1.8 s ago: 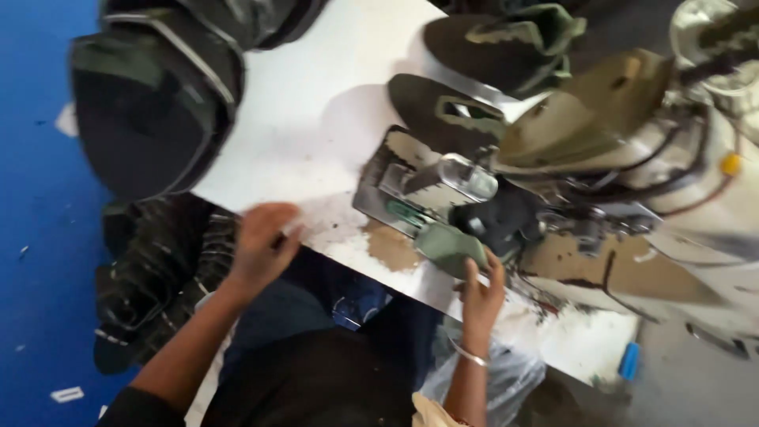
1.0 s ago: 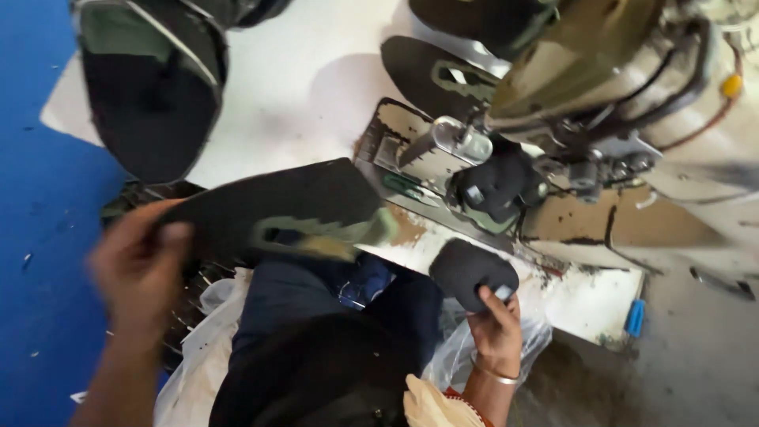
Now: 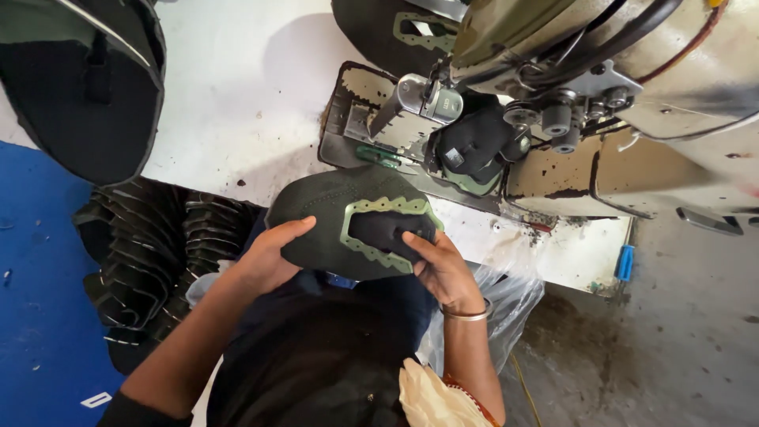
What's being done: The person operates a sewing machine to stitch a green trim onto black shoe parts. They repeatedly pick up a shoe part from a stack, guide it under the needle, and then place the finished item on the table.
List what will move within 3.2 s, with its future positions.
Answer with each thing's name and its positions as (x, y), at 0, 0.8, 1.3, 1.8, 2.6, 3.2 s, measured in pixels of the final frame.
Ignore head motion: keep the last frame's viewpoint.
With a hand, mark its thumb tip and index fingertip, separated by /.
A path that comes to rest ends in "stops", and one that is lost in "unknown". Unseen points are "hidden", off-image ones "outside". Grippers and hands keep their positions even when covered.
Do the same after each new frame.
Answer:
black shoe upper with green trim: (350, 222) (351, 219) (409, 159) (406, 88) (393, 81) (397, 78)
black and green shoe tongue: (389, 231) (385, 234) (442, 193) (449, 117) (436, 87) (440, 82)
left hand: (309, 220)/(333, 211) (311, 217)/(328, 201) (363, 157)/(373, 141) (379, 69)/(387, 54) (389, 117)/(389, 107) (392, 106)/(387, 88)
right hand: (408, 236)/(401, 224) (412, 224)/(393, 219) (488, 190)/(464, 181) (522, 107)/(489, 93) (602, 203)/(613, 212) (644, 192)/(665, 198)

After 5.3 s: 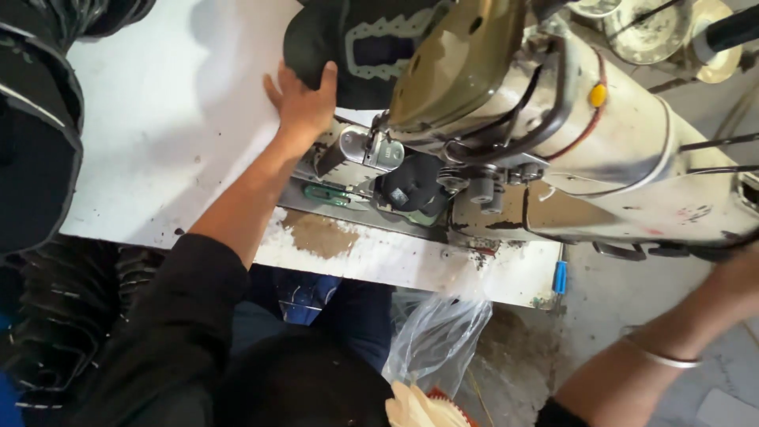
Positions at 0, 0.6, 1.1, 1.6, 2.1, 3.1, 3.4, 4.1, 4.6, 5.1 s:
black shoe upper with green trim: (350, 50) (357, 85) stops
black and green shoe tongue: (382, 50) (386, 96) stops
black shoe upper with green trim: (36, 168) (36, 168) (36, 168) (36, 168) (36, 168) (290, 262) (306, 268) (324, 284) (321, 278) (327, 273)
black and green shoe tongue: (412, 185) (425, 188) (428, 250) (397, 271) (391, 279) (401, 290) (398, 299) (362, 295) (355, 291) (356, 288)
black shoe upper with green trim: (349, 70) (349, 70) outside outside stops
left hand: (336, 70)/(312, 58) (287, 200)/(270, 175) outside (288, 39)/(279, 35) (93, 263)/outside (222, 257)/(228, 239) (240, 260)/(251, 245) (284, 289)/(311, 274) (278, 284)/(298, 266) (283, 278)/(305, 261)
right hand: outside/(751, 210) (416, 196)/(459, 187) (431, 263)/(441, 253) (398, 281)/(410, 269) (398, 288)/(402, 268) (415, 296)/(415, 277) (407, 299)/(405, 284) (380, 298)/(373, 276) (389, 281)/(371, 268) (392, 278)/(374, 265)

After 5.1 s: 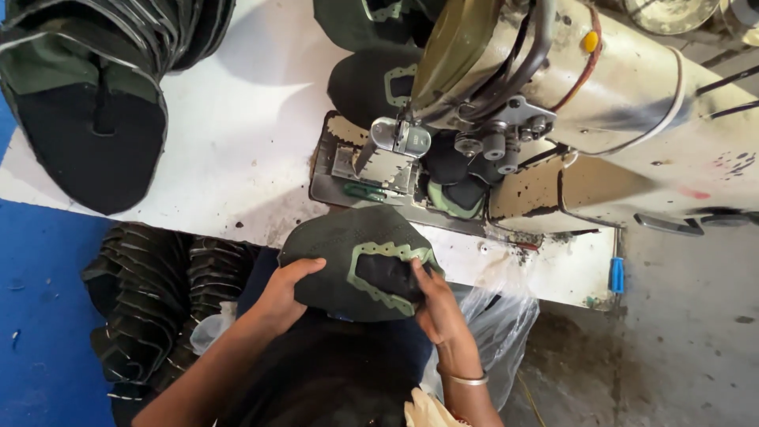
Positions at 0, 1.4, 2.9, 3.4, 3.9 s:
black shoe upper with green trim: (358, 261) (388, 142) (383, 121) (382, 116) (382, 125)
black and green shoe tongue: (387, 276) (425, 158) (421, 119) (421, 118) (421, 124)
left hand: (318, 263)/(337, 250) (364, 150)/(375, 134) (382, 145)/(372, 128) (382, 146)/(375, 133) (362, 132)/(370, 133)
right hand: (418, 261)/(402, 253) (487, 158)/(470, 149) (599, 199)/(618, 202) outside/(748, 210) outside

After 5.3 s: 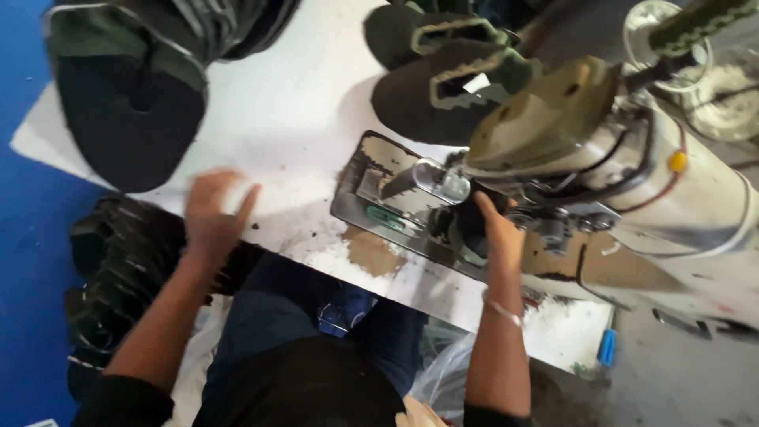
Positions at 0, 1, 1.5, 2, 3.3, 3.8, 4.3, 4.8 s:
black shoe upper with green trim: (133, 101) (330, 259) (348, 274) (359, 280) (423, 176) (421, 176) (421, 175) (430, 166)
black and green shoe tongue: (477, 216) (431, 297) (394, 299) (390, 300) (453, 203) (460, 195) (460, 192) (467, 183)
left hand: (256, 196)/(236, 179) (281, 250)/(295, 238) (302, 275)/(326, 270) (313, 279)/(339, 271) (395, 168)/(409, 163) (417, 206)/(418, 195) (415, 207)/(413, 197) (427, 187)/(421, 168)
right hand: (481, 196)/(491, 192) (437, 299)/(442, 280) (407, 304)/(401, 280) (406, 303)/(405, 281) (508, 222)/(504, 193) (602, 288)/(621, 281) (575, 275)/(614, 292) (619, 273)/(661, 291)

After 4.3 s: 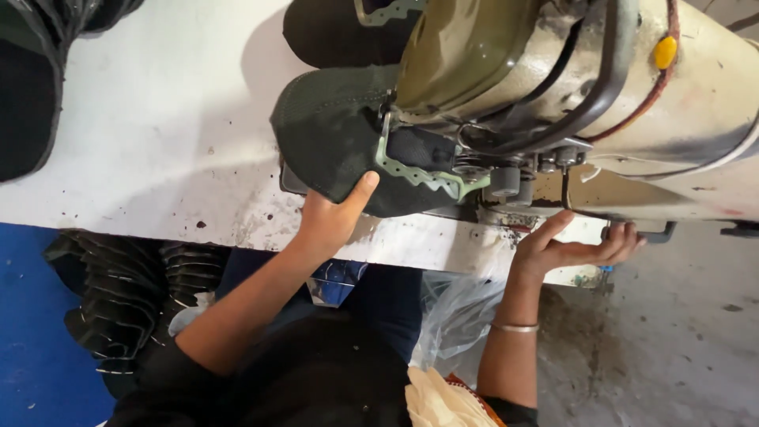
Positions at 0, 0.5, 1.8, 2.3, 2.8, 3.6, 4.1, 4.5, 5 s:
black shoe upper with green trim: (365, 140) (376, 126) (381, 140) (335, 45) (346, 26) (377, 47) stops
black and green shoe tongue: (421, 147) (427, 134) (435, 134) (394, 42) outside (415, 12) (415, 12) hidden hidden
black shoe upper with green trim: (26, 104) (26, 104) (26, 104) (26, 104) (26, 104) (26, 104) (243, 221) (322, 236) (331, 247)
black and green shoe tongue: hidden hidden hidden hidden hidden (484, 153) (453, 254) (432, 251) (396, 262)
left hand: (370, 178)/(367, 166) (379, 151)/(369, 128) (366, 132)/(374, 122) (349, 59)/(368, 61) (342, 66)/(313, 34) (32, 187)/outside (160, 260)/(161, 255) (261, 248)/(272, 230) (285, 258)/(312, 235)
right hand: (573, 211)/(620, 223) (624, 202)/(676, 215) outside unknown

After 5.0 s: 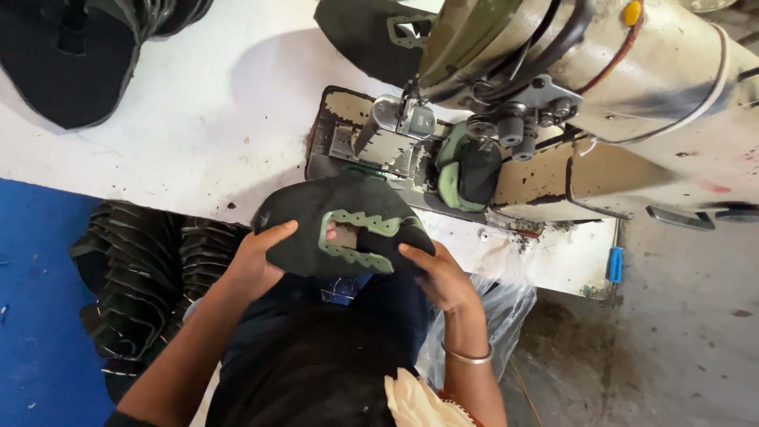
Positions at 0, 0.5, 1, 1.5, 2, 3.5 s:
black shoe upper with green trim: (334, 228) (340, 234) (343, 233) (345, 235) (347, 232) (384, 122)
black and green shoe tongue: (394, 247) (385, 247) (378, 248) (378, 250) (377, 249) (420, 141)
left hand: (292, 223)/(317, 209) (302, 233)/(331, 222) (301, 230)/(326, 220) (305, 234)/(328, 224) (313, 233)/(329, 221) (389, 153)/(385, 137)
right hand: (404, 247)/(395, 238) (401, 245)/(393, 229) (398, 239)/(388, 228) (389, 243)/(380, 230) (406, 226)/(379, 222) (571, 200)/(590, 181)

